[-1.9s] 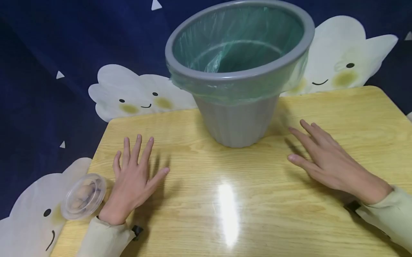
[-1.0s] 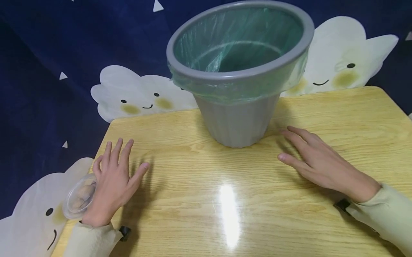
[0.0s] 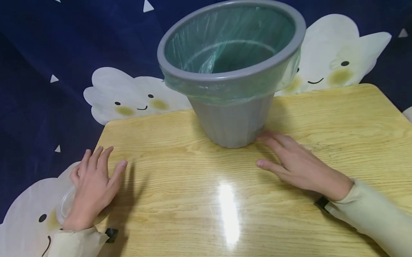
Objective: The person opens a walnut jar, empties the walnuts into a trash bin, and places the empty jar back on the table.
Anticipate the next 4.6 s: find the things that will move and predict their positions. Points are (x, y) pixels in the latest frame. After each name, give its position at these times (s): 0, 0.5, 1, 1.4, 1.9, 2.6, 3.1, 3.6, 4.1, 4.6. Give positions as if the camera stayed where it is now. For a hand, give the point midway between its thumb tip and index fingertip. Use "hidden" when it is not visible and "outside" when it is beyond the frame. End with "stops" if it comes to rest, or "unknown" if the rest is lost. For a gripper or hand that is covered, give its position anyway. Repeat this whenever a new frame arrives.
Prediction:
left hand: (120, 154) (113, 155) (106, 158) (102, 160) (98, 162) (98, 166) (93, 170) (84, 175) (79, 181) (78, 180)
right hand: (259, 150) (252, 154) (245, 157) (240, 159) (230, 162) (221, 164) (214, 166) (206, 167) (201, 166) (194, 166)

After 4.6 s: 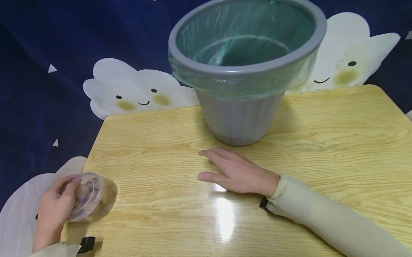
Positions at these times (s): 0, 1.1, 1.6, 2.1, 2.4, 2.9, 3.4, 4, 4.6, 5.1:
clear plastic walnut jar with lid: (91, 197) (101, 189) (112, 184) (121, 180) (127, 177) (135, 175) (143, 174) (148, 174) (151, 175) (152, 175)
left hand: (77, 177) (93, 169) (104, 164) (114, 159) (120, 156) (130, 154) (137, 153) (144, 153) (146, 157) (147, 158)
right hand: (201, 163) (178, 169) (171, 166) (162, 166) (158, 166) (156, 166) (156, 166) (159, 165) (162, 163) (163, 160)

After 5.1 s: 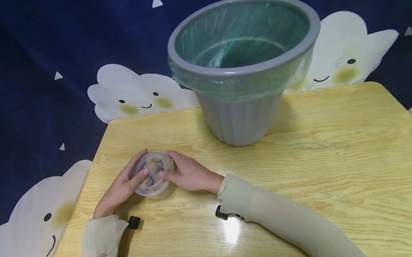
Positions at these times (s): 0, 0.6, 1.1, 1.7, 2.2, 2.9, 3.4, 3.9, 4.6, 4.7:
clear plastic walnut jar with lid: (154, 176) (157, 176) (161, 176) (168, 175) (176, 173) (184, 172) (190, 171) (197, 170) (209, 169) (212, 168)
left hand: (150, 160) (153, 159) (157, 160) (165, 159) (173, 157) (181, 155) (186, 153) (192, 153) (204, 151) (207, 151)
right hand: (165, 161) (168, 161) (171, 161) (178, 161) (186, 160) (195, 158) (202, 157) (208, 156) (220, 155) (224, 154)

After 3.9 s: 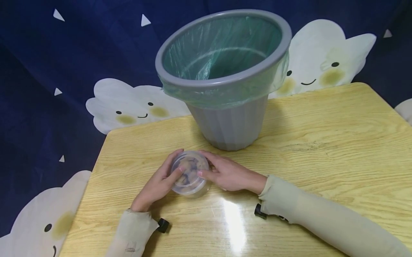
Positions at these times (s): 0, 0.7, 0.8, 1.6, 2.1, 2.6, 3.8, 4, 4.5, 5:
clear plastic walnut jar with lid: (190, 174) (201, 173) (204, 172) (222, 169) (229, 168) (233, 168) (242, 169) stops
left hand: (185, 158) (197, 156) (199, 156) (217, 153) (223, 151) (227, 152) (237, 153) stops
right hand: (200, 161) (212, 159) (215, 158) (234, 156) (241, 154) (245, 153) (253, 155) stops

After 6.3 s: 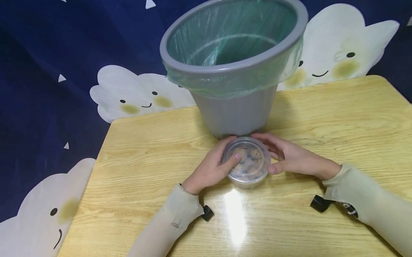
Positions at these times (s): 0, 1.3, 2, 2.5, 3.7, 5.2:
left hand: (240, 146) (240, 146) (240, 146) (240, 146) (246, 151) (258, 166)
right hand: (259, 151) (254, 163) stops

